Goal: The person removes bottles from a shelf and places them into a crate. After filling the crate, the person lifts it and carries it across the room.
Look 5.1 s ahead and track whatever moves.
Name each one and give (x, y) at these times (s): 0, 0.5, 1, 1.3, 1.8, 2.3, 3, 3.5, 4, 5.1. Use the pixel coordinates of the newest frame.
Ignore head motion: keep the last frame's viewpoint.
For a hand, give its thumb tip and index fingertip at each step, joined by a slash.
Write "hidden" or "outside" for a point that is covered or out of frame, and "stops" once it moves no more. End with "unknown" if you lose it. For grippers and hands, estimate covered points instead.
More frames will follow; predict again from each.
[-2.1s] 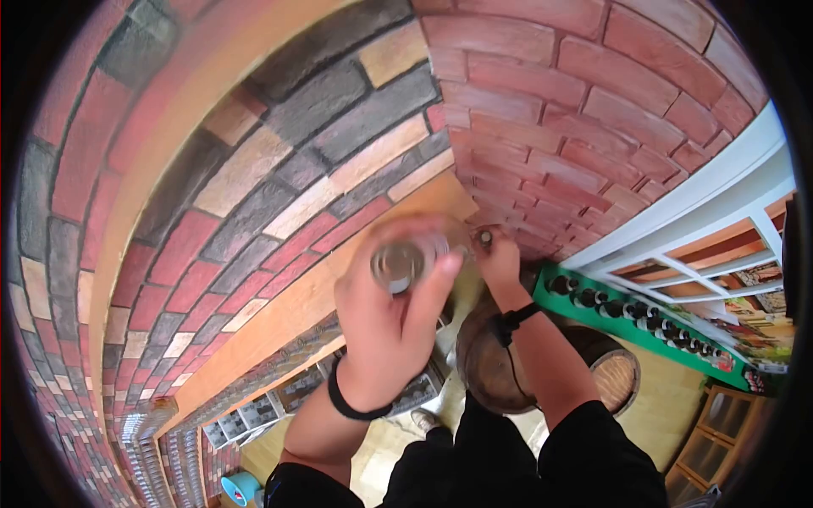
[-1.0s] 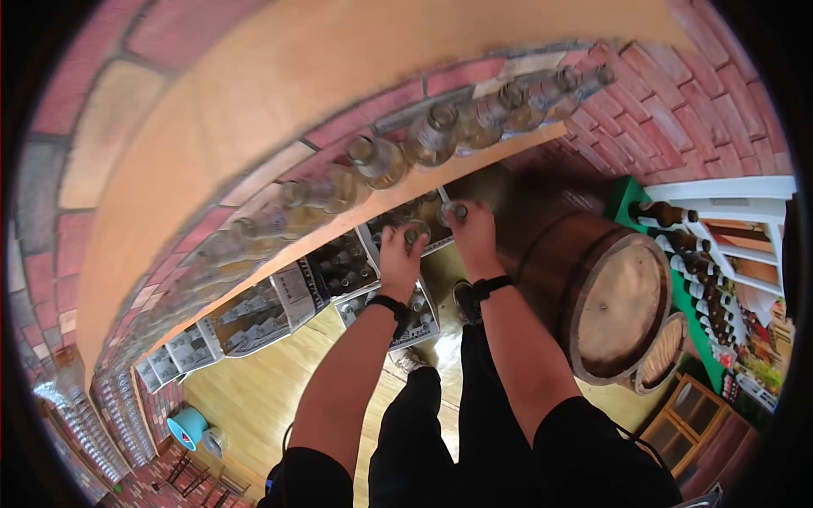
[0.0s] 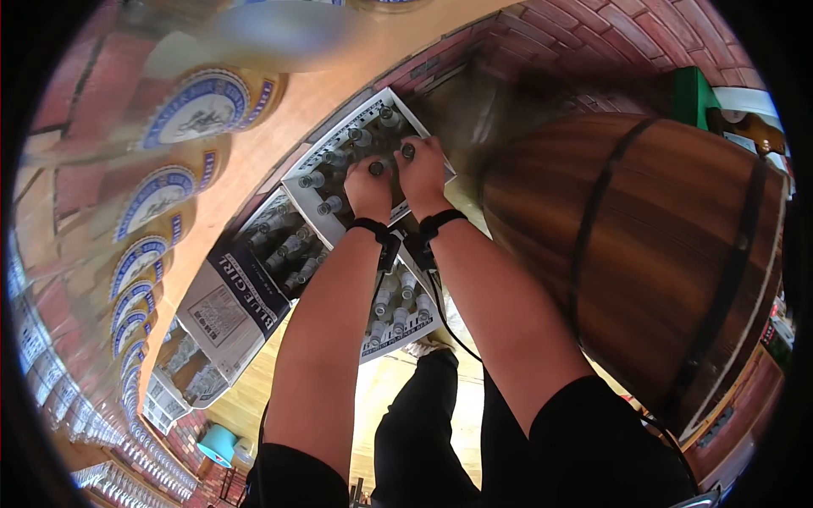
clear glass bottle: hidden hidden hidden hidden hidden hidden (305, 264) (340, 238) (349, 230) hidden
clear glass bottle: hidden hidden hidden hidden hidden hidden (353, 216) (376, 208) (378, 210) hidden
left hand: (387, 172)/(377, 159) (391, 172)/(371, 154) (511, 183)/(465, 31) unknown

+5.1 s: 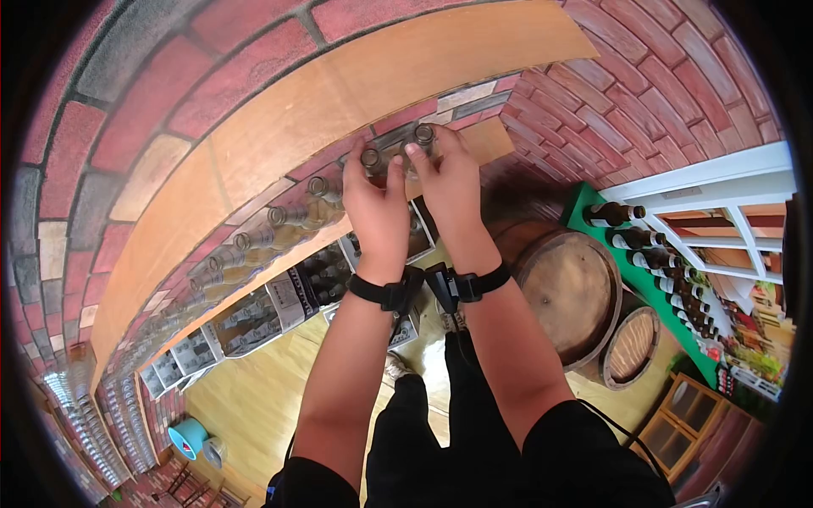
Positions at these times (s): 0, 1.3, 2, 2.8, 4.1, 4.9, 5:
clear glass bottle: (373, 163) (389, 255) (401, 256) hidden (404, 252) stops
clear glass bottle: (422, 140) (419, 239) (421, 246) hidden (423, 243) stops
white Blue Girl cardboard crate of bottles: (399, 325) (399, 325) (399, 325) (399, 325) (360, 323) (366, 327) (371, 334)
left hand: (394, 159)/(362, 141) (395, 256)/(387, 249) (407, 255)/(399, 245) (312, 410)/(315, 405) (338, 336)/(332, 339) (346, 344)/(345, 351) (349, 351)/(348, 358)
right hand: (409, 151)/(428, 130) (413, 243)/(419, 231) (418, 246)/(420, 239) (453, 384)/(450, 373) (407, 314)/(418, 314) (415, 320)/(425, 322) (420, 325)/(430, 327)

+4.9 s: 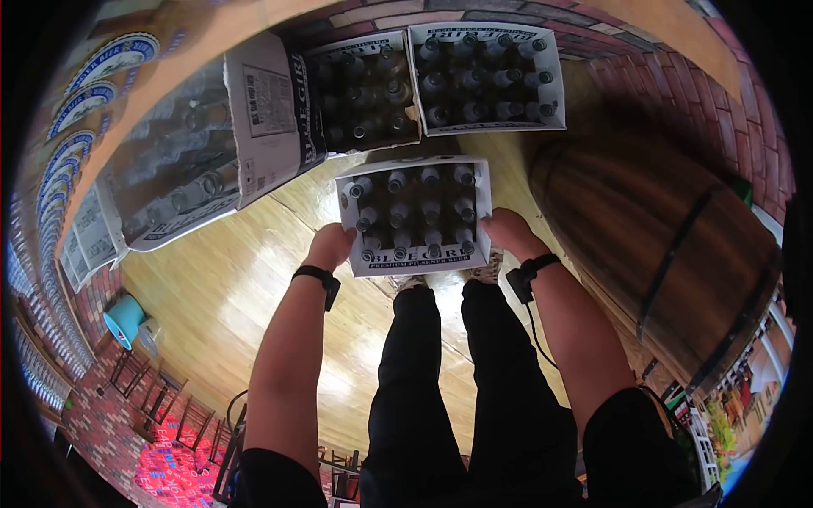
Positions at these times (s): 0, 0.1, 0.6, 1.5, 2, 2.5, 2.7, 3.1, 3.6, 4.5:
white Blue Girl cardboard crate of bottles: (414, 215) (423, 230) (446, 268) (482, 203) (452, 116) (458, 113) (447, 120) (407, 81) (416, 82) (416, 82)
left hand: (354, 229)/(346, 239) (358, 243)/(350, 253) (350, 282)/(341, 292) (316, 234)/(306, 256) (312, 148)/(305, 170) (303, 202)/(357, 185) (328, 188)/(351, 180) (301, 153)/(332, 129) (316, 290)/(329, 273) (302, 478)/(308, 465)
right hand: (483, 221)/(491, 228) (491, 233)/(499, 239) (546, 275)/(552, 283) (637, 207)/(631, 222) (589, 121)/(594, 140) (602, 133)/(569, 122) (570, 132)/(556, 128) (545, 88)/(523, 75) (541, 234)/(525, 240) (646, 358)/(637, 355)

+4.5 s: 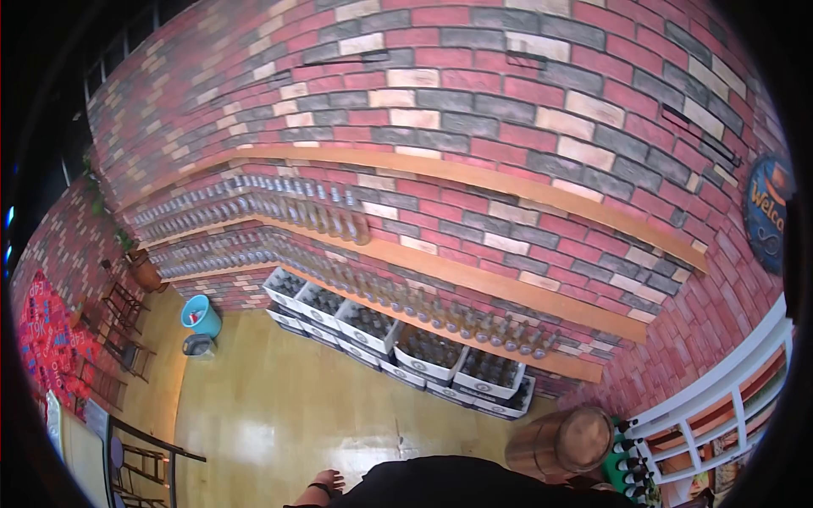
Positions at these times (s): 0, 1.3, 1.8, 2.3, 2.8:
left hand: (333, 470)/(339, 470) (306, 505)/(310, 504) outside (287, 495)/(290, 498) (270, 482)/(270, 484)
right hand: (542, 471)/(539, 477) (379, 381)/(380, 378) (312, 392)/(316, 395) (301, 381)/(306, 382) (288, 374)/(292, 376)

